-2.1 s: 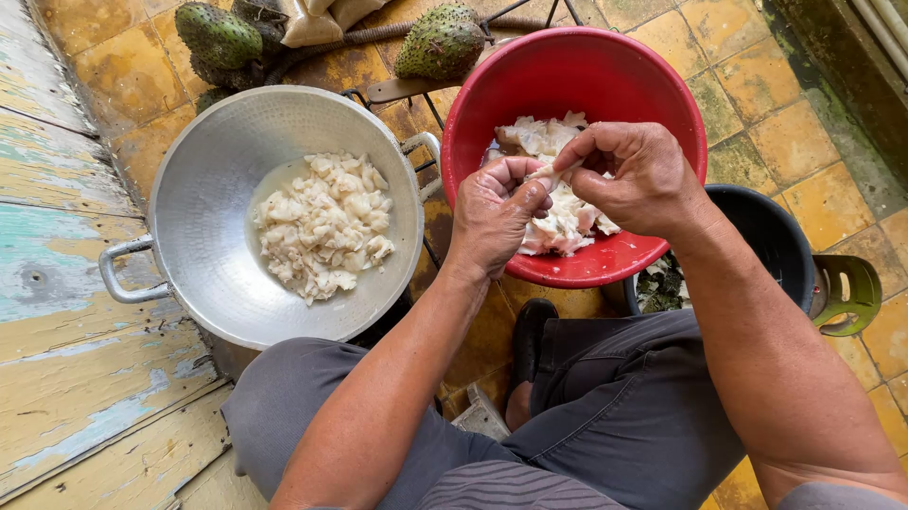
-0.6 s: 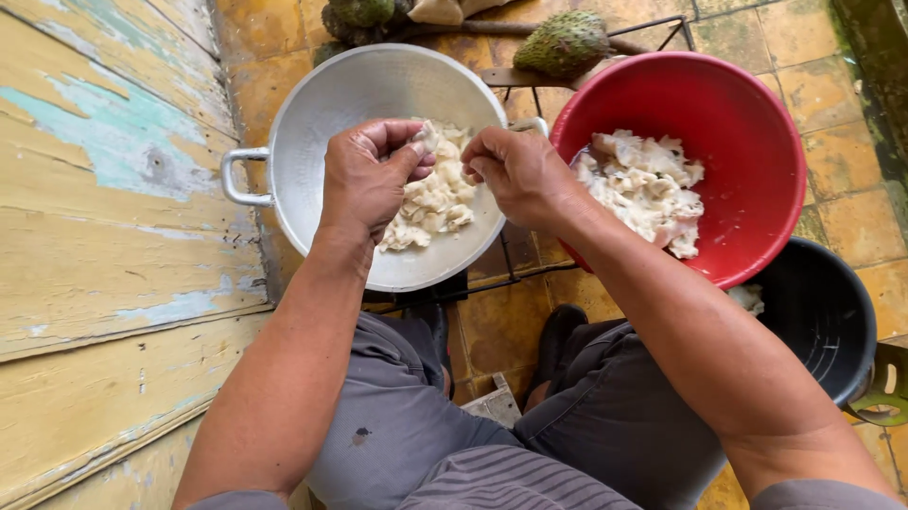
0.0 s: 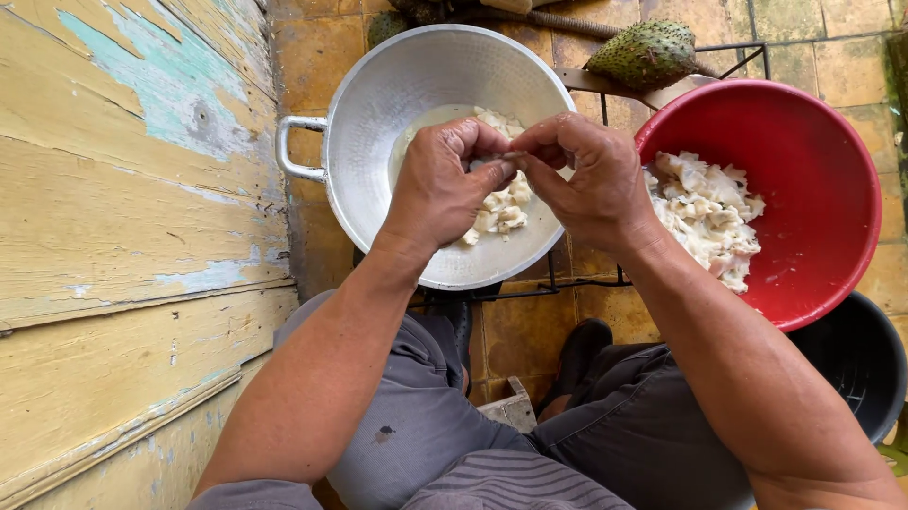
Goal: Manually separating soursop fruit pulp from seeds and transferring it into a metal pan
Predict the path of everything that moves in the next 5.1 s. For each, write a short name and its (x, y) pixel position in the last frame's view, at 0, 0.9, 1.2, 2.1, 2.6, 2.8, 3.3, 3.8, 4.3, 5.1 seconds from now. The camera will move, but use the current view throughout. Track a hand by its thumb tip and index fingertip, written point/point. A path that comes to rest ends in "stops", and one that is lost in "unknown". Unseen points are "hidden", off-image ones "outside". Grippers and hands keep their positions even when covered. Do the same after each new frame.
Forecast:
small piece of soursop pulp: (508, 157) (516, 157) (506, 149) (500, 159) (508, 156) (507, 152) (501, 156) (493, 146) (499, 152) (510, 150)
left hand: (508, 169)/(512, 151) (518, 156)/(514, 144) (509, 147)/(502, 134) (504, 176)/(489, 122) (508, 166)/(497, 148) (506, 166)/(498, 142) (509, 164)/(494, 138) (501, 152)/(488, 134) (517, 163)/(492, 151) (510, 163)/(512, 136)
right hand: (522, 159)/(520, 147) (545, 162)/(541, 157) (553, 164)/(542, 155) (509, 166)/(499, 146) (530, 165)/(525, 161) (538, 162)/(529, 156) (513, 174)/(513, 145) (530, 164)/(526, 159) (522, 155)/(517, 150) (527, 151)/(526, 147)

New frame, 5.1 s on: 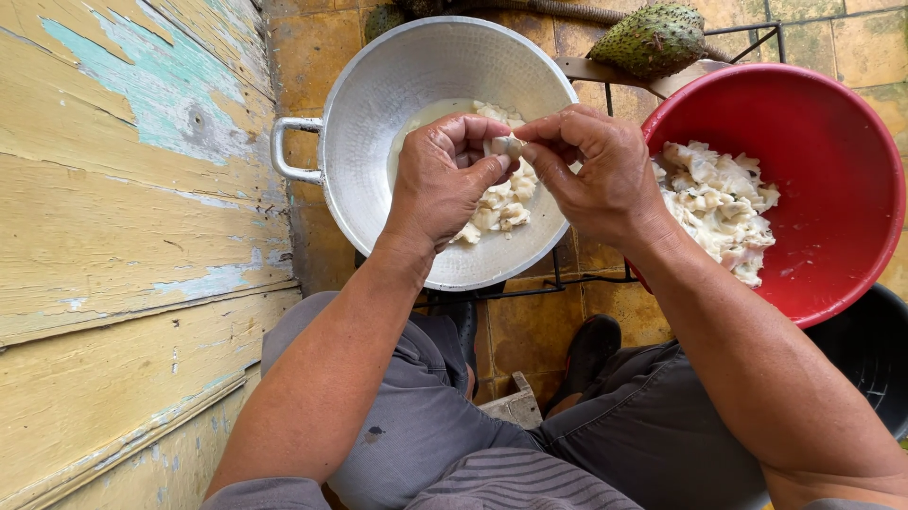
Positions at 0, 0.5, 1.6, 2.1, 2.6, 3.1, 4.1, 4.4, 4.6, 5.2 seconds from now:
small piece of soursop pulp: (506, 146) (505, 151) (506, 143) (504, 149) (481, 157) hidden hidden hidden hidden hidden
left hand: (507, 160)/(508, 131) (508, 165)/(516, 160) (499, 151)/(504, 135) (506, 155)/(502, 145) (477, 154)/(488, 148) (446, 161)/(452, 121) (431, 153)/(449, 124) (464, 198)/(471, 201) (463, 195)/(461, 206) (466, 194)/(467, 196)
right hand: (524, 147)/(523, 143) (525, 162)/(517, 147) (529, 154)/(525, 143) (527, 158)/(519, 155) (523, 180)/(520, 173) (542, 160)/(521, 178) (542, 199)/(548, 204) (540, 196)/(548, 200) (544, 192)/(551, 200) (551, 192)/(554, 195)

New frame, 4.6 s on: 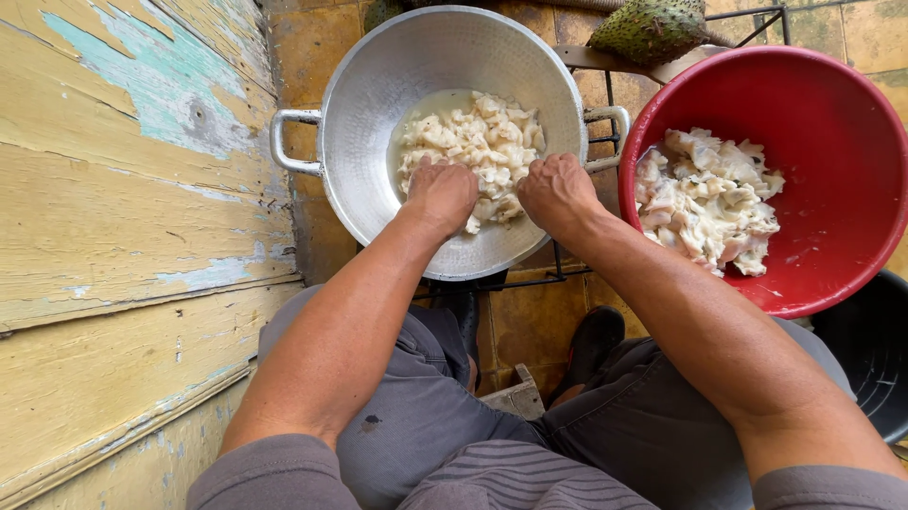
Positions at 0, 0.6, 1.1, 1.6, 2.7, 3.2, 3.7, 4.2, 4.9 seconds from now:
red plastic bowl: (763, 181) (763, 181) (763, 181) (763, 181) (762, 201) (757, 201) (751, 195) stops
left hand: (462, 188)/(460, 199) (464, 186)/(465, 189) (474, 188)/(469, 181) (499, 182)/(490, 118) (272, 123)/(262, 150) (271, 152)/(284, 165) (295, 210)/(305, 222) (308, 221)/(316, 227) (287, 190)/(261, 163)
right hand: (543, 185)/(550, 193) (549, 184)/(553, 187) (551, 182)/(554, 188) (906, 242)/(907, 229) (636, 297)/(689, 286) (635, 272)/(672, 280) (609, 246)/(643, 251) (619, 249)/(645, 246) (701, 189)/(709, 190)

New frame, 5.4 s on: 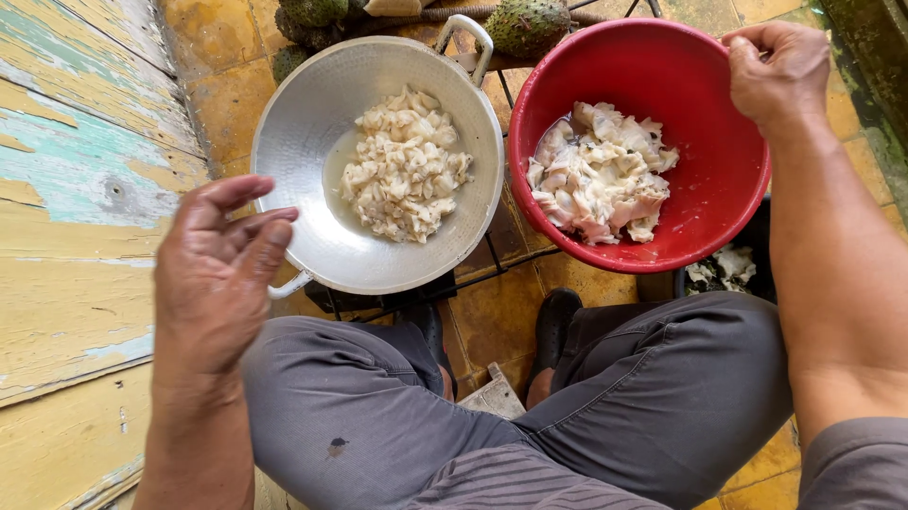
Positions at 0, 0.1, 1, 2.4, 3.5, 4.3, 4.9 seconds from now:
red plastic bowl: (640, 146) (641, 148) (615, 149) stops
large chunk of soursop pulp: hidden hidden (612, 135) (647, 133) (417, 155) (336, 145) (342, 157)
left hand: (289, 233)/(260, 182) (376, 238)/(350, 173) (484, 210)/(463, 168) (461, 205)/(442, 169) (383, 143)/(424, 140) (331, 149)/(315, 143) (339, 163)/(325, 157)
right hand: (743, 50)/(733, 38) (756, 60)/(732, 42) (635, 125)/(597, 119) (661, 126)/(646, 107) (431, 196)/(433, 198) (396, 180)/(396, 137) (414, 135)/(420, 128)

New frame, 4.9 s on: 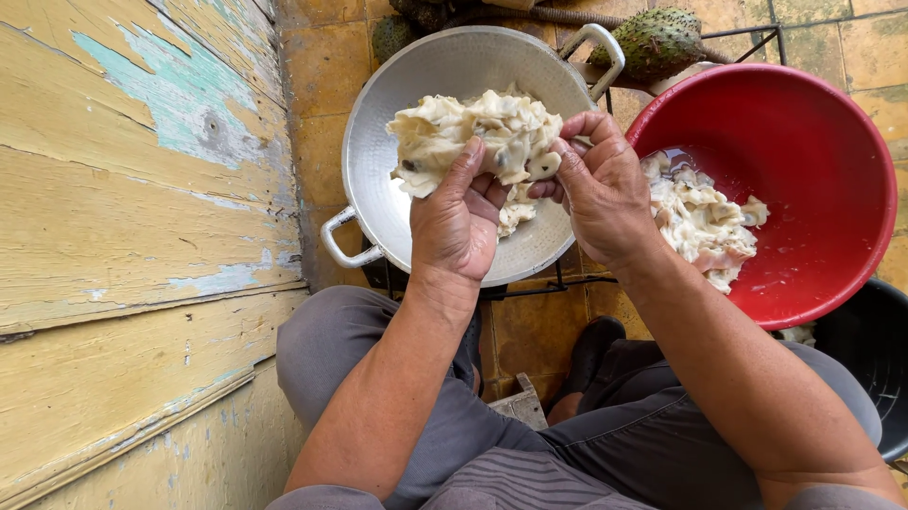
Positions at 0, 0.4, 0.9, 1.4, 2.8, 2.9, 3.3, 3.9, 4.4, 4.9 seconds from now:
large chunk of soursop pulp: (475, 139) (462, 138) (459, 140) (461, 141) (460, 149) (459, 150) (437, 147) (440, 155) (446, 153) (425, 144)
left hand: (471, 145)/(454, 134) (460, 140)/(442, 128) (450, 143)/(435, 127) (458, 144)/(445, 128) (463, 156)/(453, 135) (463, 159)/(452, 136) (444, 156)/(439, 136) (443, 160)/(433, 144) (456, 162)/(449, 137) (434, 148)/(421, 131)
right hand: (560, 135)/(562, 128) (524, 167)/(540, 153) (547, 158)/(546, 149) (541, 165)/(551, 149) (556, 174)/(539, 165) (554, 171)/(534, 161) (547, 182)/(543, 174) (524, 171)/(530, 153) (535, 162)/(545, 148) (512, 195)/(515, 203)

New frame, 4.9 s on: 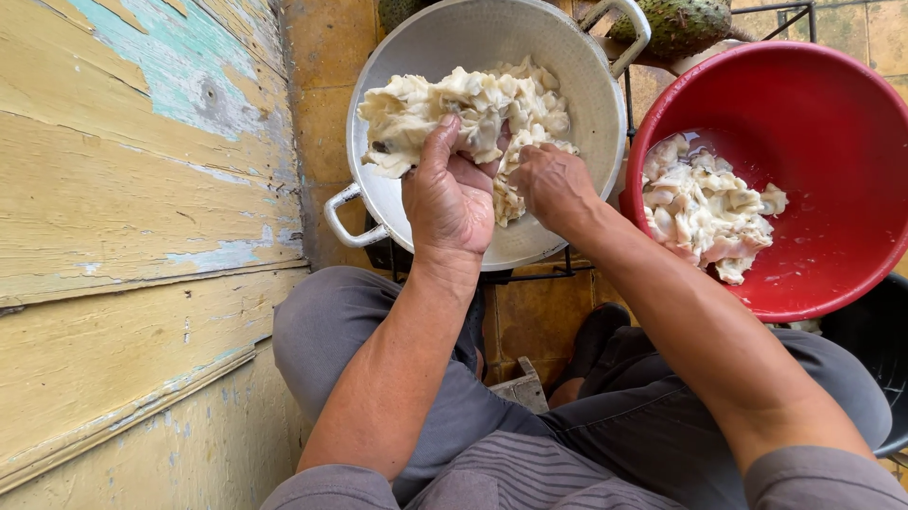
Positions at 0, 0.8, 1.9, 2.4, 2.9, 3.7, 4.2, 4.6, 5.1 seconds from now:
large chunk of soursop pulp: (438, 118) (426, 119) (446, 133) (456, 134) (476, 132) (493, 142) stops
left hand: (448, 122)/(435, 104) (435, 120)/(422, 104) (455, 136)/(461, 120) (460, 141)/(469, 124) (483, 141)/(475, 115) (499, 142)/(493, 129) (500, 154)/(497, 131) (503, 151)/(500, 129) (493, 144)/(492, 123)

